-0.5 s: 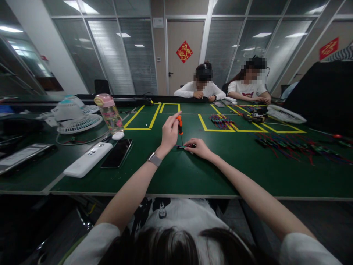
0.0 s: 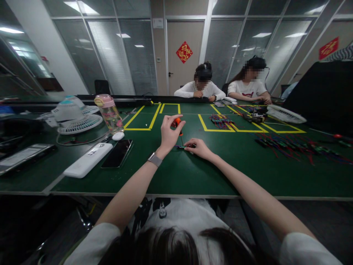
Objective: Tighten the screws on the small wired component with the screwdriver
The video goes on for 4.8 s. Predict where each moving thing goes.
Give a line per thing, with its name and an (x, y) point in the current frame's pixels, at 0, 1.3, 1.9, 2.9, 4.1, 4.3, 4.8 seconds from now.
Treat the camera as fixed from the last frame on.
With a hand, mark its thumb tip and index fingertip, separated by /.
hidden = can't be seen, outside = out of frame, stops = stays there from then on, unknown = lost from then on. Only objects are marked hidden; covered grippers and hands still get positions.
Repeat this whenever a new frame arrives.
left hand: (184, 122)/(183, 116) (185, 122)/(185, 116) (180, 120)/(182, 112) (175, 119)/(181, 112) (178, 120)/(183, 111) stops

